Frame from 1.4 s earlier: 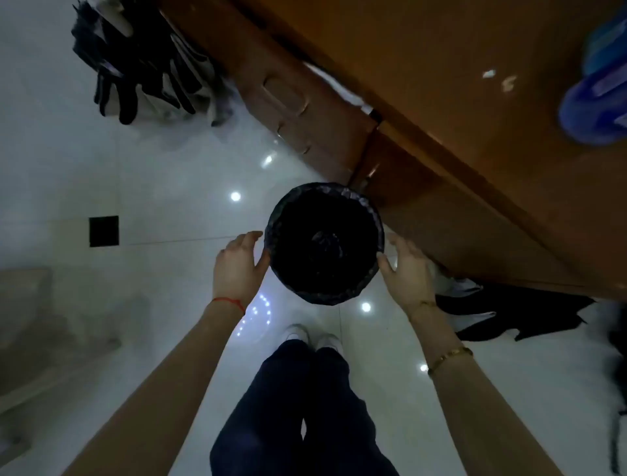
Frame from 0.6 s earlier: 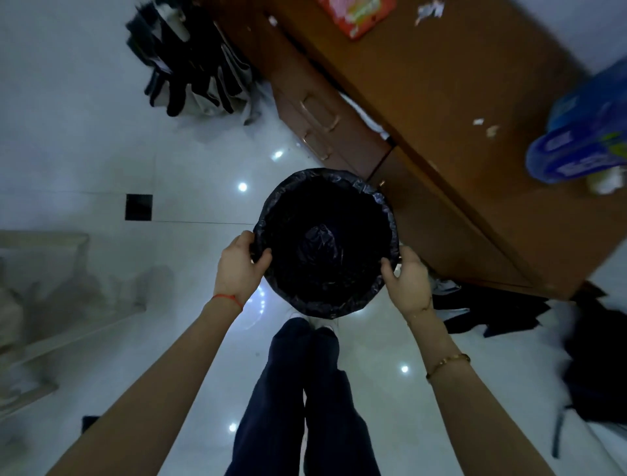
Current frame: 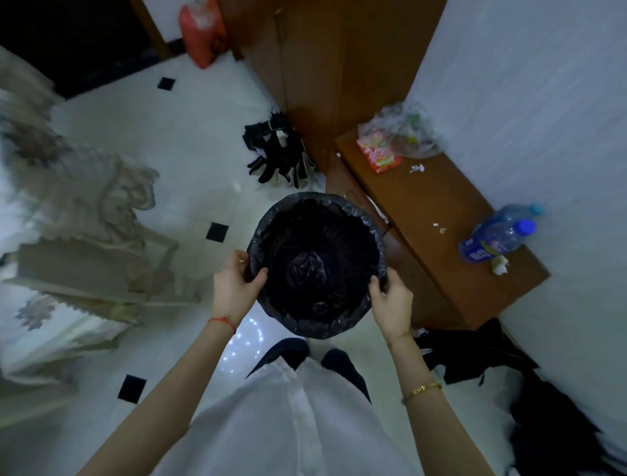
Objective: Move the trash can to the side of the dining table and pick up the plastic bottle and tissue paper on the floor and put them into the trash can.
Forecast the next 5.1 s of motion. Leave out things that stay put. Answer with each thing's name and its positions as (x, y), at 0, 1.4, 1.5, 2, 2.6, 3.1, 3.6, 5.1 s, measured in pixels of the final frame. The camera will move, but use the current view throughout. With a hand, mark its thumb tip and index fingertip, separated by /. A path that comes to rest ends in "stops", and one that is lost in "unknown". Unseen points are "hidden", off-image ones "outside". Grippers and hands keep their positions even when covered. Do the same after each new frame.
trash can with black liner: (317, 265) outside outside outside outside outside outside outside
clear plastic bottle with red cap: hidden hidden hidden hidden (116, 459) (141, 440) (117, 448) outside
left hand: (265, 270)/(252, 266) outside outside outside outside outside outside outside
right hand: (375, 276)/(378, 271) outside outside outside (108, 454)/(102, 444) (149, 438)/(135, 430) (133, 437)/(122, 429) (162, 422)/(152, 407)

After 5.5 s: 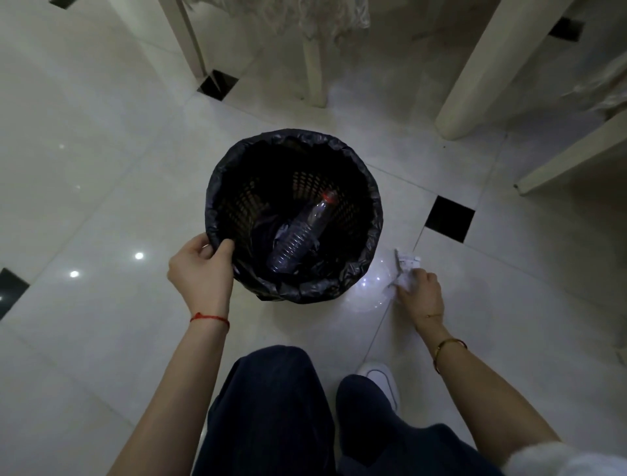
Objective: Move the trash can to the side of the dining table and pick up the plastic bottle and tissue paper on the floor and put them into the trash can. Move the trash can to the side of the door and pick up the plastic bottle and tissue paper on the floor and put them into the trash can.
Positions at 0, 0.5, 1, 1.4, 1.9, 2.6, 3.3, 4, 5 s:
trash can with black liner: (294, 216) (311, 228) (355, 242) (349, 216) hidden hidden hidden hidden hidden
clear plastic bottle with red cap: (302, 234) (311, 247) (337, 269) (356, 234) hidden hidden hidden hidden hidden
crumpled white paper sheet: (406, 272) (451, 195) (356, 256) (304, 244) hidden hidden hidden hidden hidden
left hand: (225, 243)/(230, 241) (242, 241)/(244, 237) (275, 246)/(279, 243) (261, 226)/(265, 228) unknown
right hand: (395, 290)/(412, 278) (445, 219)/(457, 206) (382, 249)/(381, 216) (442, 213)/(451, 195) unknown

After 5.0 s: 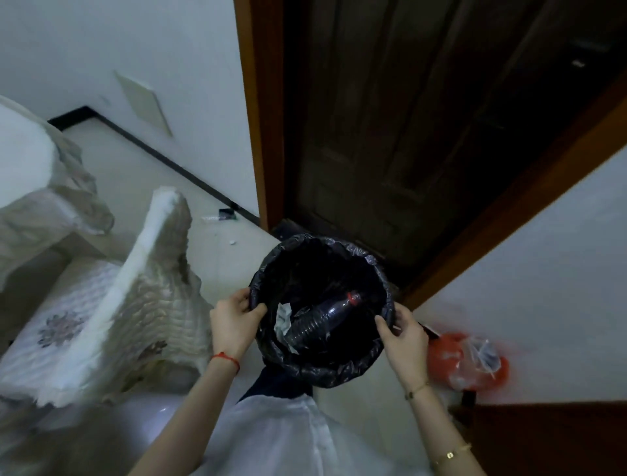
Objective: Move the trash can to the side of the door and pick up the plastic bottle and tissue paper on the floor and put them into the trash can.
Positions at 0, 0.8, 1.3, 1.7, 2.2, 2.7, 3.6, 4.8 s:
trash can with black liner: (321, 310) (248, 138) (197, 120) (150, 112) (142, 158) (159, 205) (166, 214) (175, 218)
clear plastic bottle with red cap: (322, 318) (253, 141) (203, 122) (156, 113) (146, 159) (164, 206) (171, 215) (179, 214)
crumpled white paper sheet: (284, 323) (232, 153) (188, 135) (139, 125) (135, 169) (159, 216) (165, 225) (179, 231)
clear plastic bottle with green cap: (218, 216) (218, 216) (218, 216) (218, 216) (218, 216) (207, 210) (191, 191) (180, 231)
left hand: (263, 308)/(265, 297) (214, 146)/(212, 148) (171, 134)/(162, 131) (125, 127)/(115, 127) (126, 170)/(119, 175) (151, 220)/(146, 220) (157, 227)/(151, 227) (163, 229)/(156, 232)
right hand: (377, 317)/(381, 305) (282, 133)/(281, 125) (226, 110)/(222, 106) (176, 99)/(175, 95) (177, 139)/(177, 136) (208, 207)/(208, 201) (198, 192)/(195, 181) (190, 199)/(186, 194)

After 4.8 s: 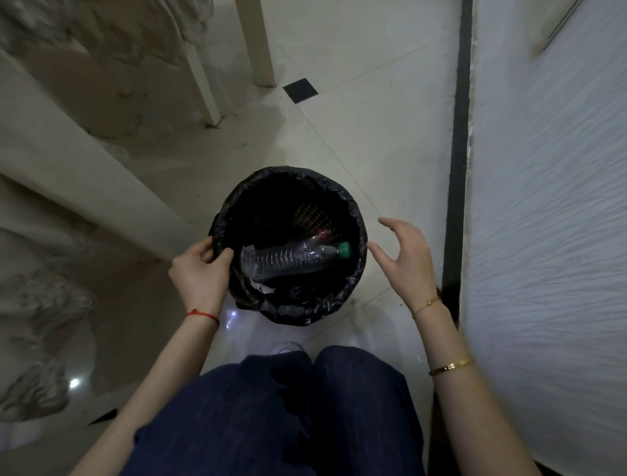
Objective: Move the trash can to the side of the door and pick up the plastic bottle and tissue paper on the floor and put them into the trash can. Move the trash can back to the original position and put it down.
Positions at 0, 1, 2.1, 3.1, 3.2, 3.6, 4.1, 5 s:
trash can with black liner: (289, 245) (303, 261) (332, 270) (320, 111) outside hidden hidden hidden
clear plastic bottle with red cap: (306, 245) (320, 264) hidden (365, 100) outside hidden hidden hidden
crumpled white paper sheet: (256, 280) (268, 295) (293, 301) (203, 197) hidden hidden hidden hidden
clear plastic bottle with green cap: (294, 259) (309, 278) (327, 283) (336, 160) (352, 2) hidden hidden hidden
small white tissue wad: hidden (357, 355) (350, 258) hidden hidden hidden hidden hidden
left hand: (227, 248)/(216, 233) (241, 265)/(237, 248) (271, 262)/(266, 245) (102, 84)/(104, 79) unknown
right hand: (369, 242)/(380, 221) (358, 361)/(357, 353) (349, 260)/(356, 238) (511, 154)/(529, 105) outside unknown

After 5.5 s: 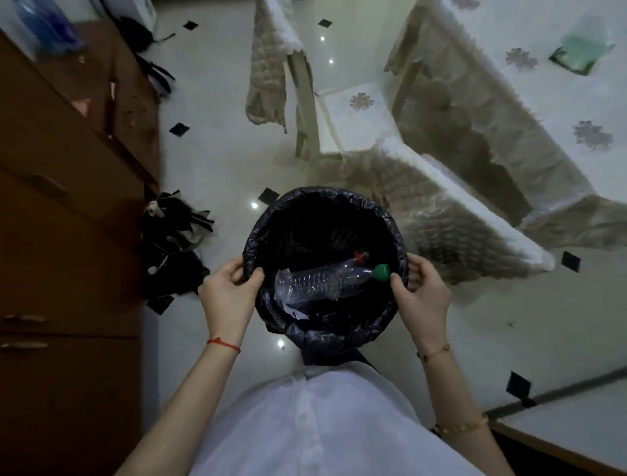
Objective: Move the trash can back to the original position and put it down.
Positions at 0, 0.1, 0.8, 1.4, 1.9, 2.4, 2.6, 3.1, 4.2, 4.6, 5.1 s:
trash can with black liner: (325, 270) (305, 248) (217, 90) outside outside outside outside outside (166, 80) (166, 86) (160, 73)
clear plastic bottle with red cap: (341, 266) (319, 243) (227, 80) outside outside outside outside outside (160, 75) (160, 80) (144, 49)
crumpled white paper sheet: (288, 306) (271, 286) (198, 115) (131, 10) outside outside outside outside (171, 85) (171, 91) (169, 84)
clear plastic bottle with green cap: (331, 283) (310, 260) (225, 95) outside outside outside outside outside (166, 76) (166, 82) (164, 76)
left hand: (262, 267)/(256, 253) (242, 250)/(234, 237) (166, 101)/(160, 92) outside outside outside outside outside (171, 88)/(169, 93) (170, 94)/(167, 97) (147, 57)/(139, 63)
right hand: (393, 275)/(401, 257) (371, 249)/(377, 231) (270, 78)/(268, 65) outside outside outside outside outside (165, 66)/(159, 66) (165, 73)/(159, 72) (140, 34)/(135, 35)

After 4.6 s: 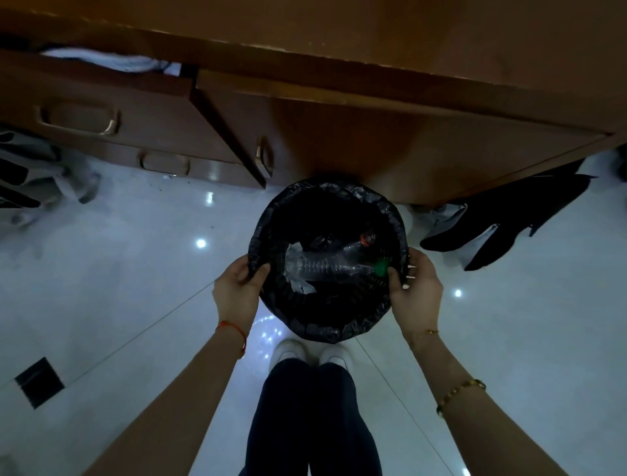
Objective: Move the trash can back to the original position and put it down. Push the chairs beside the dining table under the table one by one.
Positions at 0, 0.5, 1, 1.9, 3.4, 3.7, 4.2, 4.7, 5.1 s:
clear plastic bottle with red cap: (349, 249) (360, 256) hidden hidden hidden hidden hidden hidden hidden
left hand: (268, 268)/(264, 256) (213, 272)/(194, 216) unknown
right hand: (392, 270)/(403, 251) (464, 262)/(477, 232) unknown

